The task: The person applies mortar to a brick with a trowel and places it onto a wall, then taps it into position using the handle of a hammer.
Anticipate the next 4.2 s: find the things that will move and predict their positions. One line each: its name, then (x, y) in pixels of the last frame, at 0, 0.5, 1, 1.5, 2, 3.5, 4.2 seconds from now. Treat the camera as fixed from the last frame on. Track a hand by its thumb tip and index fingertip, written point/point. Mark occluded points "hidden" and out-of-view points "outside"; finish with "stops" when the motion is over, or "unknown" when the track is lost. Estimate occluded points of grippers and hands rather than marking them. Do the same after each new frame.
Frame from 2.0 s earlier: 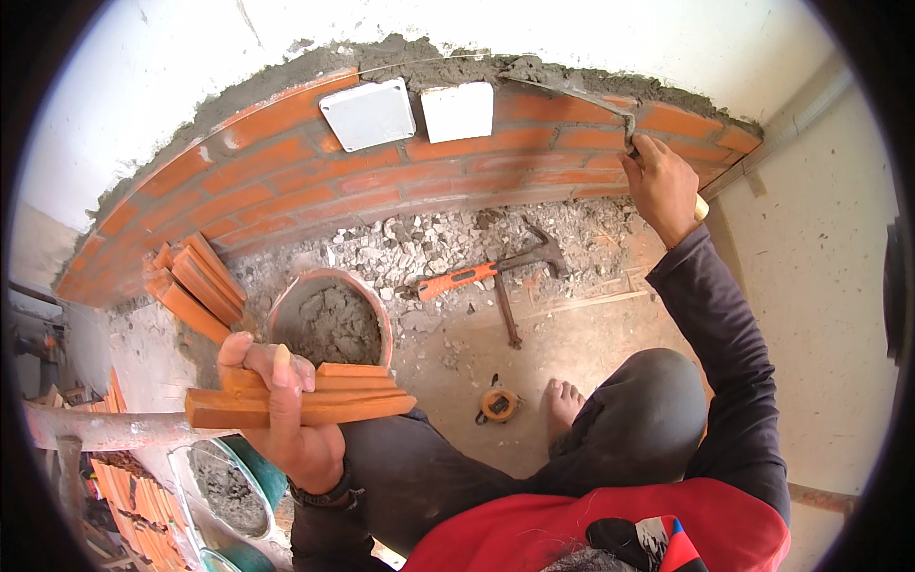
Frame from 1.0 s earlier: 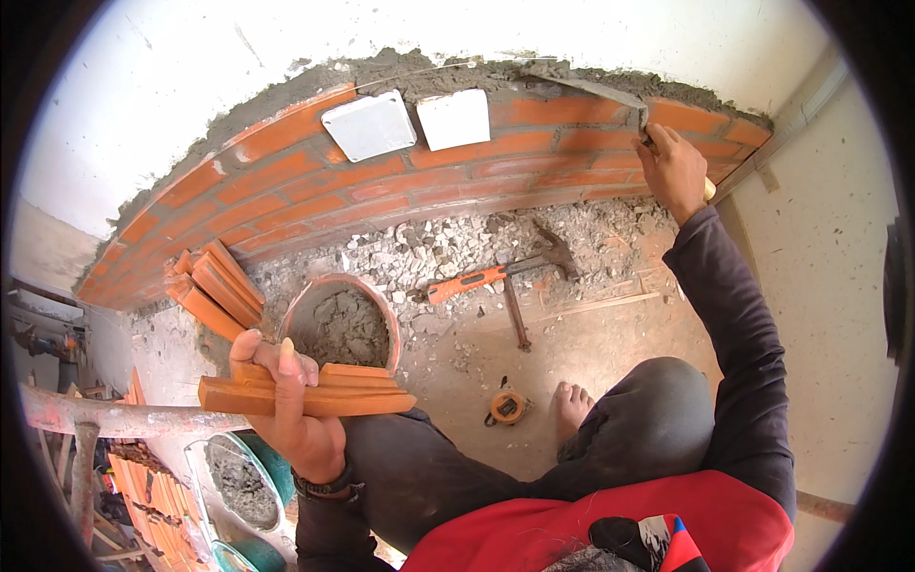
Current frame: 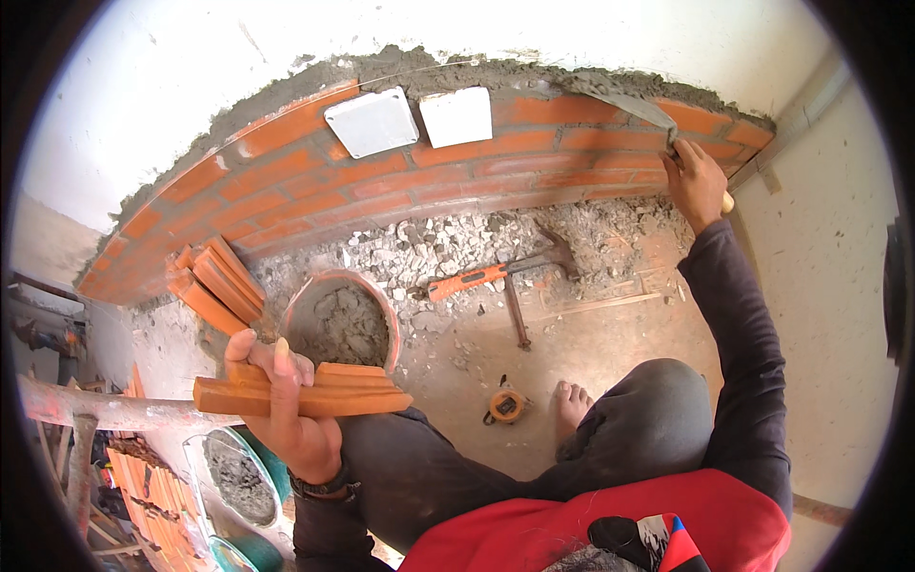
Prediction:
long notched orange brick: (306, 393) (279, 427) (268, 435) (299, 390) (295, 401) (295, 463) (291, 563)
steel trowel with wooden handle: (636, 107) (415, 239) (461, 307) (553, 150) (541, 152) (589, 150) (463, 239)
left hand: (277, 364)/(248, 327) (258, 402)/(219, 359) (240, 415)/(204, 377) (266, 353)/(238, 330) (256, 363)/(225, 349) (253, 442)/(218, 426) outside
right hand: (666, 155)/(674, 147) (487, 284)/(501, 270) (507, 307)/(534, 299) (573, 212)/(580, 211) (559, 212)/(569, 213) (622, 210)/(605, 227) (537, 303)/(527, 288)

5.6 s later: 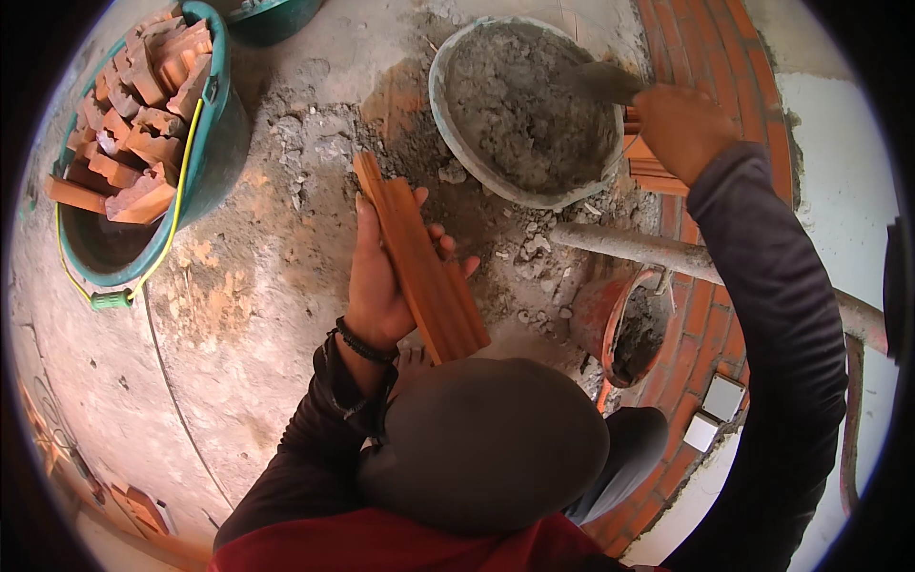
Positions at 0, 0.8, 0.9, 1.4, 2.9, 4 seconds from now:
long notched orange brick: (422, 265) (425, 261) (427, 260) (415, 250) (536, 193) (527, 207)
steel trowel with wooden handle: (603, 83) (609, 123) (616, 119) (580, 125) (601, 271) (678, 281)
left hand: (357, 206)/(426, 195) (361, 214)/(417, 193) (363, 214)/(418, 193) (356, 219)/(403, 195) (504, 78)/(549, 103) (488, 100)/(562, 109)
right hand: (658, 119)/(655, 114) (676, 149)/(677, 138) (682, 143)/(680, 129) (633, 144)/(643, 142) (579, 341)/(589, 341) (657, 358)/(668, 346)

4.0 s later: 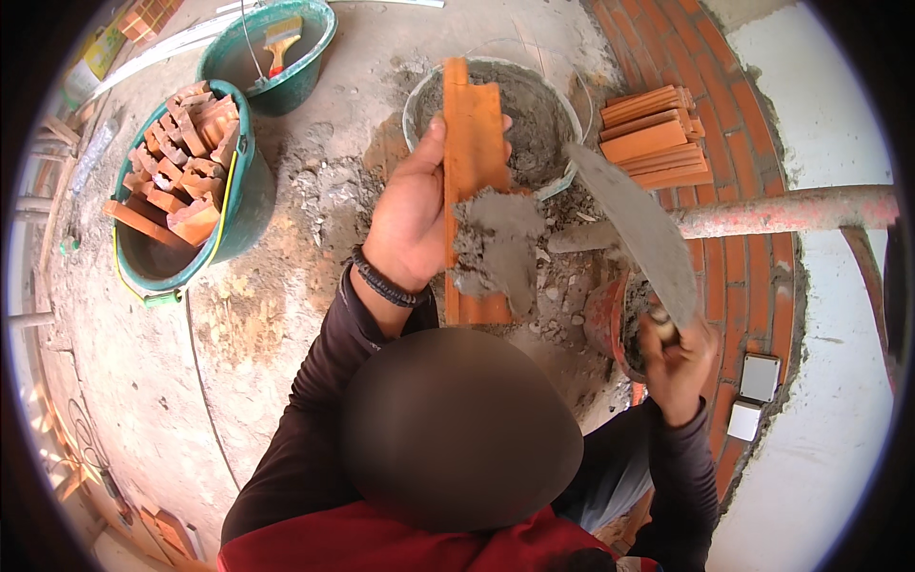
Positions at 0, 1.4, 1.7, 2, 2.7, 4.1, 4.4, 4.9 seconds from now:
long notched orange brick: (479, 197) (417, 216) (403, 234) (405, 243) (406, 234) (539, 209) (525, 197) (507, 201)
steel trowel with wooden handle: (646, 240) (581, 124) (557, 97) (547, 111) (528, 129) (593, 222) (636, 242) (592, 226)
left hand: (428, 124)/(488, 116) (366, 165)/(402, 157) (353, 198)/(383, 184) (359, 213)/(385, 196) (365, 210)/(395, 198) (509, 143)/(547, 159) (496, 131)/(535, 151) (474, 143)/(511, 157)
right hand: (649, 322)/(654, 305) (632, 217)/(644, 212) (613, 116)/(618, 117) (567, 115)/(576, 111) (568, 128)/(598, 133) (570, 272)/(582, 260) (594, 276)/(605, 276) (595, 281)/(607, 271)

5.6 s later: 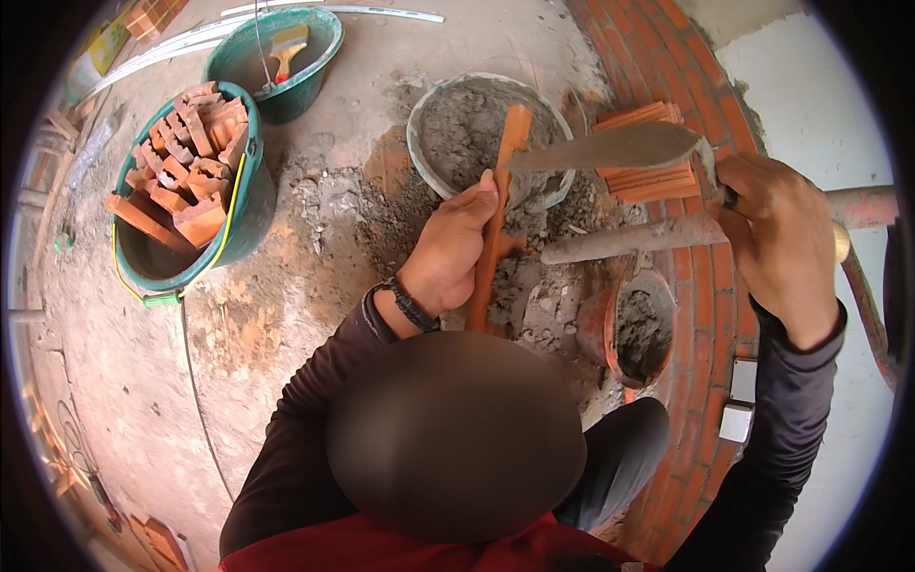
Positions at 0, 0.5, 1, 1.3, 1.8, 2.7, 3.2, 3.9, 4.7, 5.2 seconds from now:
long notched orange brick: (503, 222) (486, 219) (487, 209) (457, 210) (402, 234) (397, 237) (393, 225) (407, 170) (438, 187) (450, 205)
steel trowel with wooden handle: (629, 147) (616, 203) (582, 224) (585, 229) (530, 115) (521, 173) (518, 184) (550, 246) (582, 310) (538, 271)
left hand: (489, 184)/(506, 188) (459, 169)/(498, 172) (458, 168)/(495, 163) (426, 164)/(462, 154) (362, 203)/(398, 189) (357, 206)/(397, 191) (354, 198)/(387, 180) (362, 162)/(391, 133) (389, 156)/(428, 137) (415, 176)/(451, 163)
right hand: (734, 210)/(740, 188) (668, 269)/(678, 254) (593, 291)/(607, 273) (605, 275)/(622, 275) (579, 153)/(584, 149) (584, 198)/(587, 184) (586, 203)/(598, 207) (542, 343)/(553, 318) (583, 352)/(585, 333) (577, 309)/(568, 294)

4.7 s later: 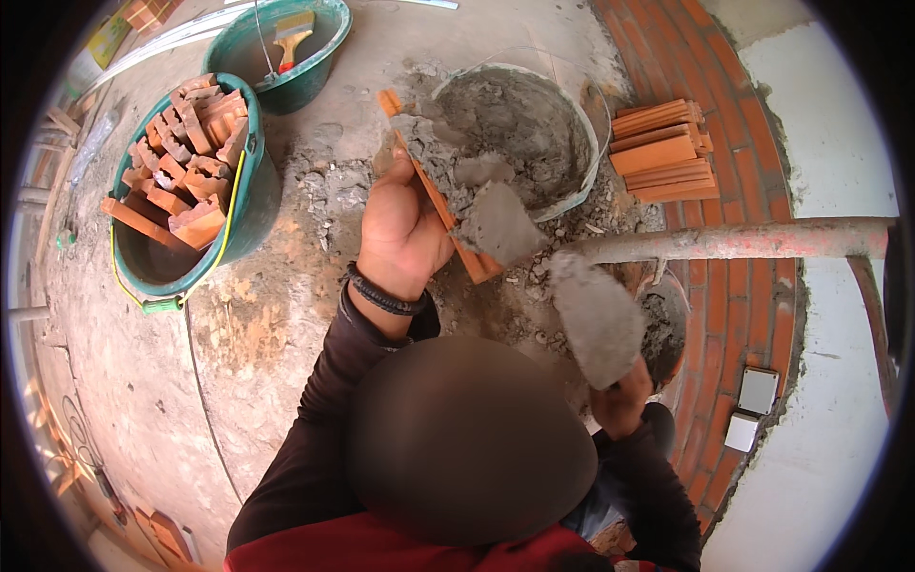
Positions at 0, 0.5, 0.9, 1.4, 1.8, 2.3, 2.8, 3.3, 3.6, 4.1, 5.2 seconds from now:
long notched orange brick: (450, 186) (463, 206) (457, 217) (448, 212) (455, 214) (432, 216) (424, 218) (391, 229) (410, 242) (421, 236) (477, 223)
steel trowel with wooden handle: (598, 317) (553, 275) (566, 255) (565, 301) (527, 272) (543, 238) (537, 257) (592, 181) (576, 113) (537, 115) (573, 133)
left hand: (398, 152)/(440, 132) (425, 174)/(464, 160) (425, 187)/(460, 176) (416, 178)/(455, 168) (421, 186)/(455, 180) (396, 190)/(428, 175) (387, 185)/(420, 174) (352, 206)/(383, 196) (373, 221)/(405, 207) (384, 214)/(414, 204) (435, 196)/(463, 188)
right hand: (596, 360)/(600, 342) (592, 315)/(584, 300) (590, 324)/(583, 304) (577, 372)/(568, 349) (563, 331)/(569, 329) (570, 348)/(562, 325) (574, 335)/(578, 331) (607, 259)/(613, 248) (580, 147)/(588, 143) (582, 153)/(584, 141) (619, 220)/(612, 220)

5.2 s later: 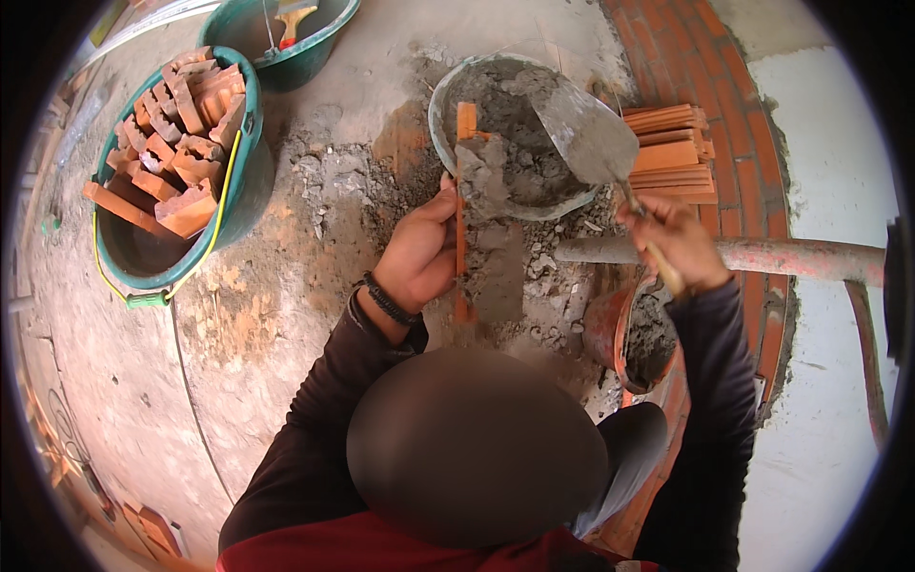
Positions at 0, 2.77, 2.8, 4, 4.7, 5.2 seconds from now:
long notched orange brick: (485, 217) (445, 189) (458, 190) (725, 448) (740, 446) (746, 439)
steel trowel with wooden handle: (589, 133) (680, 337) (691, 341) (716, 445) stops
thin white guide string: hidden hidden hidden (761, 429) (745, 468) (749, 475)
left hand: (443, 187)/(472, 181) (410, 168)/(451, 126) (419, 162)/(464, 124) (752, 440)/(756, 422) (750, 434)/(747, 436) (759, 431)/(751, 431)
right hand: (629, 225)/(622, 224) (689, 418)/(694, 408) (697, 422)/(701, 413) (756, 434)/(758, 433) (743, 475)/(743, 473) (748, 482)/(747, 479)

